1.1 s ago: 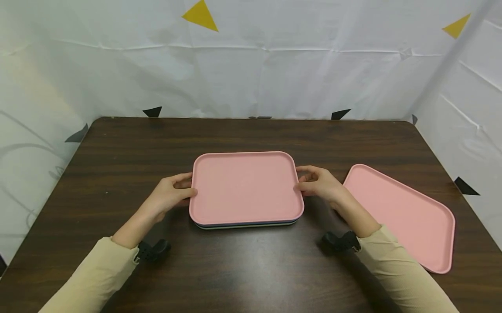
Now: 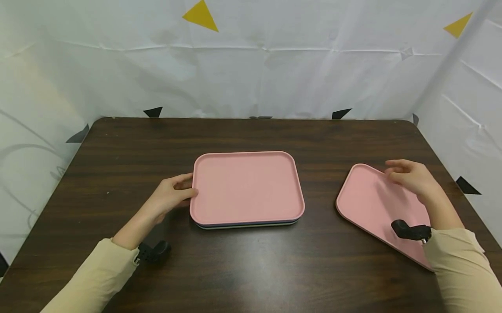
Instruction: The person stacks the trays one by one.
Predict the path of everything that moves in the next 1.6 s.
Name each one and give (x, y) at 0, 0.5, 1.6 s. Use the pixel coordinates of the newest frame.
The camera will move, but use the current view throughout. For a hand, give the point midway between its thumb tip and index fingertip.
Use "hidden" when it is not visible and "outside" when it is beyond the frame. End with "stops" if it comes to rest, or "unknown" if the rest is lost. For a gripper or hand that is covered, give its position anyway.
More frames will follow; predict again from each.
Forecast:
right hand: (382, 168) (397, 177) unknown

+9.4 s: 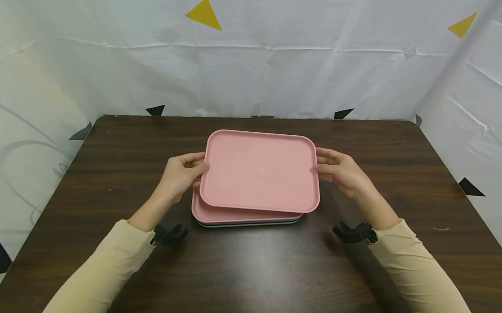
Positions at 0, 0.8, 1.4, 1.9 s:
pink plastic tray: (260, 170) (250, 178) (248, 181) (249, 183)
left hand: (212, 159) (205, 168) (202, 172) (202, 175)
right hand: (312, 158) (302, 164) (297, 165) (296, 166)

